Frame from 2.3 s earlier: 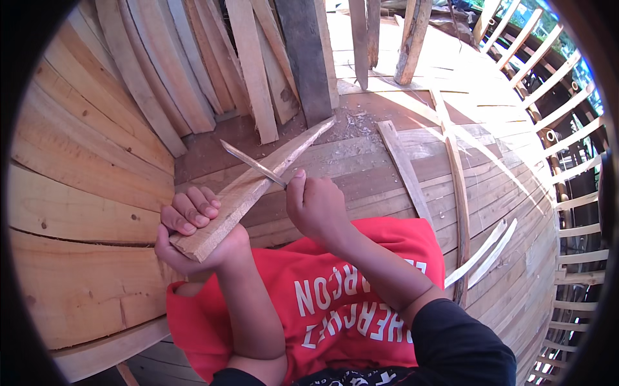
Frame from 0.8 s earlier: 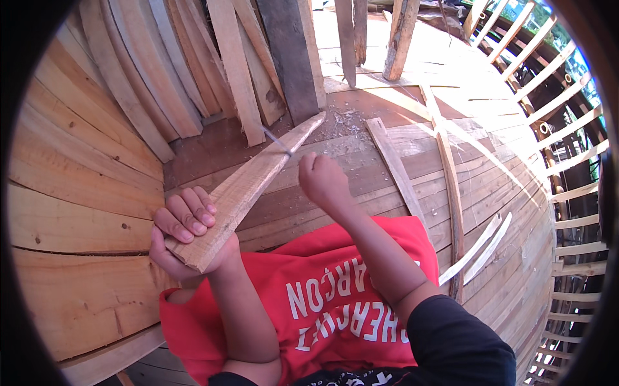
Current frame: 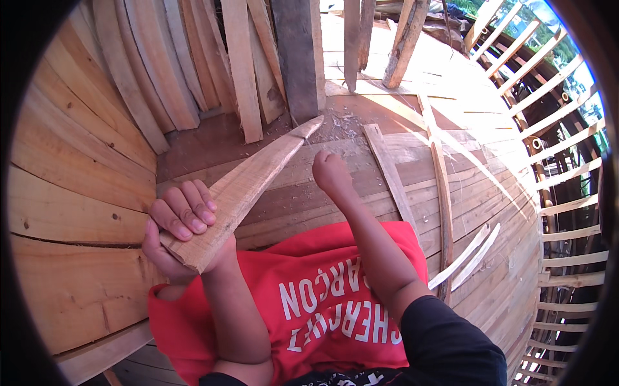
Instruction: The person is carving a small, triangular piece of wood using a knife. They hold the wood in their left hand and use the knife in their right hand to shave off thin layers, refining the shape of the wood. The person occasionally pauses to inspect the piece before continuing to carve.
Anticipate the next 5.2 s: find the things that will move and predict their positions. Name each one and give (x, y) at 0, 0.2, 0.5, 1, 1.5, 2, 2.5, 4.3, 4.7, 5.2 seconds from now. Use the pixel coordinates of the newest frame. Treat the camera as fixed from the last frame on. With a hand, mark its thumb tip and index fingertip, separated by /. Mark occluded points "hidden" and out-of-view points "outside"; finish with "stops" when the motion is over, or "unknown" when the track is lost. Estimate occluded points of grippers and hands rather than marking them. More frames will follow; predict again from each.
triangular piece of wood: (244, 187) (238, 190) (241, 185) (284, 172) (313, 192) (258, 208) (234, 207) (253, 205) (239, 204) (276, 205)
knife: (306, 141) (277, 161) (300, 144) (322, 127) (308, 127) (279, 148) (272, 155) (272, 151) (254, 157) (291, 148)
left hand: (150, 219)/(181, 237) (150, 223)/(182, 240) (150, 217)/(180, 234) (168, 222)/(238, 208) (238, 373)/(261, 290) (161, 357)/(170, 286) (139, 316)/(141, 255) (166, 338)/(157, 273) (157, 327)/(148, 265) (191, 350)/(194, 280)
right hand: (325, 150)/(322, 167) (293, 164)/(292, 184) (308, 148)/(304, 174) (308, 133)/(311, 158) (296, 143)/(293, 177) (272, 165)/(278, 189) (272, 170)/(283, 188) (297, 156)/(290, 180) (286, 160)/(283, 187) (303, 153)/(298, 175)

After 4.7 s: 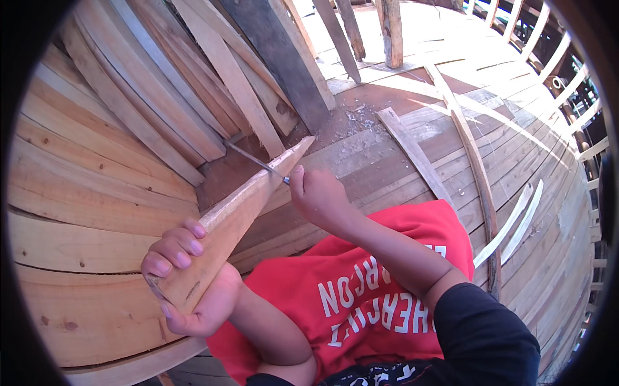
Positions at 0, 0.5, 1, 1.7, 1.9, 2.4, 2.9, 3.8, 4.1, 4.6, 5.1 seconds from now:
triangular piece of wood: (236, 214) (258, 209) (252, 211) (253, 211) (257, 208) (258, 206) (244, 214) (252, 210) (252, 209) (244, 213) (256, 207)
knife: (272, 170) (306, 153) (274, 172) (268, 174) (273, 171) (284, 163) (261, 186) (273, 171) (302, 155) (267, 172) (305, 150)
left hand: (177, 314)/(171, 268) (196, 328)/(197, 274) (186, 324)/(184, 277) (191, 329)/(199, 287) (183, 325)/(197, 283) (179, 323)/(191, 280) (182, 321)/(181, 280) (173, 318)/(172, 268) (173, 317)/(172, 266) (172, 317)/(169, 270) (185, 320)/(178, 270)
right hand: (300, 166)/(306, 191) (318, 155)/(321, 176) (298, 169)/(307, 195) (302, 165)/(310, 190) (303, 166)/(310, 191) (307, 162)/(312, 187) (297, 173)/(305, 199) (297, 169)/(303, 193) (314, 158)/(318, 181) (303, 162)/(308, 186) (322, 150)/(324, 172)

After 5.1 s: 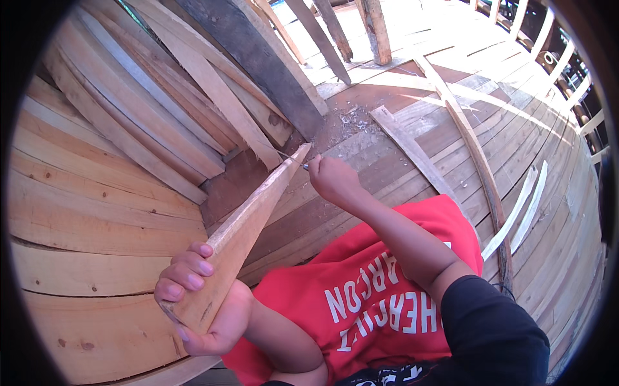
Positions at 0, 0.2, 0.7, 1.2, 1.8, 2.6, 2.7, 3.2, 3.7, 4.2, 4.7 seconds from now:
triangular piece of wood: (242, 228) (238, 230) (235, 234) (235, 233) (243, 229) (254, 224) (246, 229) (243, 228) (244, 228) (260, 222) (257, 225)
knife: (296, 161) (276, 176) (264, 187) (255, 200) (268, 183) (287, 159) (261, 189) (297, 162) (267, 186) (295, 168) (284, 174)
left hand: (186, 335)/(177, 291) (182, 335)/(173, 293) (179, 330)/(168, 285) (183, 331)/(171, 287) (196, 339)/(187, 292) (203, 347)/(208, 298) (204, 348)/(206, 300) (200, 342)/(194, 295) (192, 344)/(194, 301) (198, 344)/(204, 299) (201, 347)/(214, 309)
right hand: (312, 159)/(318, 180) (294, 174)/(303, 196) (289, 181)/(299, 205) (288, 180)/(301, 205) (295, 174)/(308, 197) (310, 155)/(319, 176) (293, 170)/(307, 195) (311, 159)/(321, 180) (294, 177)/(309, 198) (313, 165)/(322, 184) (310, 166)/(320, 185)

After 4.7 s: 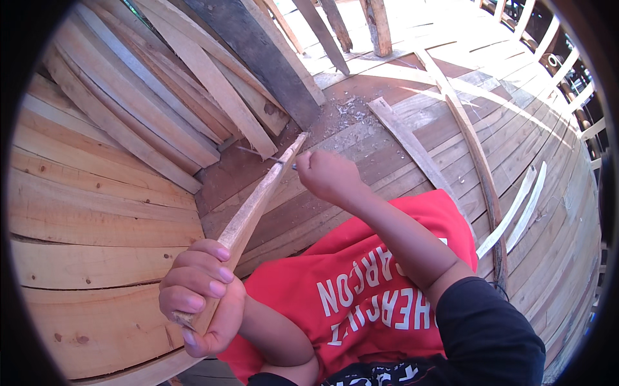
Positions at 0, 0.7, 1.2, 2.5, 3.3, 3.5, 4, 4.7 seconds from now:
triangular piece of wood: (248, 214) (259, 214) (250, 217) (224, 216) (216, 217) (219, 223) (220, 218) (214, 219)
knife: (280, 162) (304, 158) (260, 186) (280, 158) (290, 155) (252, 173) (272, 159) (258, 174)
left hand: (188, 339)/(201, 300) (203, 339)/(237, 321) (195, 336)/(224, 318) (160, 318)/(150, 276) (152, 293)/(146, 258) (162, 308)/(157, 265) (159, 309)/(152, 267) (156, 307)/(149, 267)
right hand: (307, 155)/(316, 174) (318, 154)/(328, 170) (298, 168)/(307, 185) (286, 167)/(298, 182) (299, 159)/(310, 174) (276, 173)/(292, 192) (281, 167)/(300, 184) (277, 174)/(295, 191)

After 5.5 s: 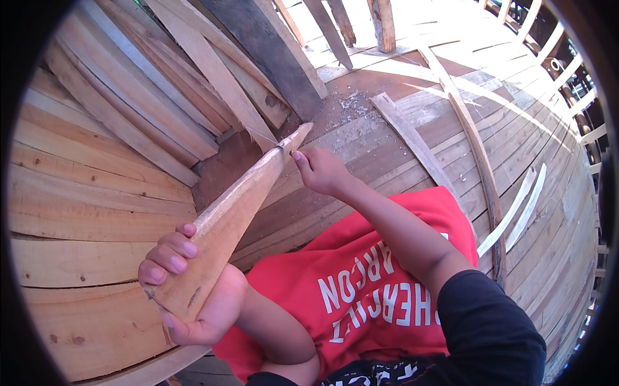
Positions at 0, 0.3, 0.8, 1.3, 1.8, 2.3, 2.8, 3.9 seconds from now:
triangular piece of wood: (228, 212) (219, 216) (228, 216) (227, 217) (223, 215) (226, 214) (234, 210) (241, 209)
knife: (281, 147) (262, 160) (277, 150) (265, 153) (291, 139) (298, 136) (284, 139) (295, 143)
left hand: (171, 321)/(159, 273) (160, 312)/(151, 268) (170, 318)/(159, 271) (169, 321)/(158, 274) (161, 316)/(152, 270) (175, 326)/(163, 278) (173, 329)/(168, 280) (190, 335)/(180, 285)
right hand: (289, 156)/(301, 173) (276, 169)/(293, 184) (290, 156)/(303, 172) (289, 155)/(302, 172) (298, 143)/(313, 161) (311, 139)/(308, 154) (292, 142)/(301, 161) (298, 139)/(312, 159)

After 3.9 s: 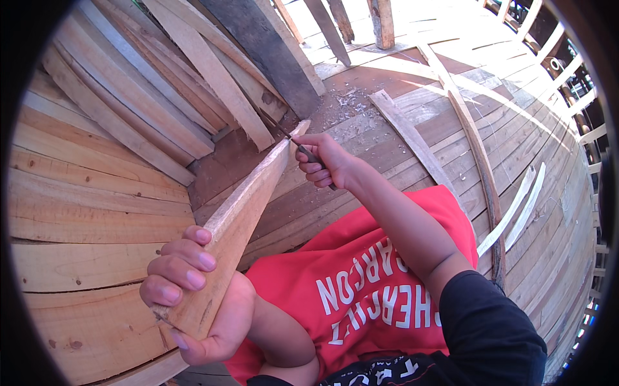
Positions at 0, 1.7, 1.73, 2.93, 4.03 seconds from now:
triangular piece of wood: (236, 212) (219, 217) (219, 217) (241, 222) (244, 208)
knife: (292, 140) (302, 140) (301, 140) (273, 152) (281, 148)
left hand: (186, 345)/(173, 294) (161, 330)/(154, 287) (160, 330)/(154, 288) (191, 342)/(220, 297) (177, 337)/(198, 293)
right hand: (296, 136)/(310, 157) (309, 147)/(312, 157) (311, 149)/(315, 160) (299, 148)/(310, 178) (305, 140)/(313, 165)

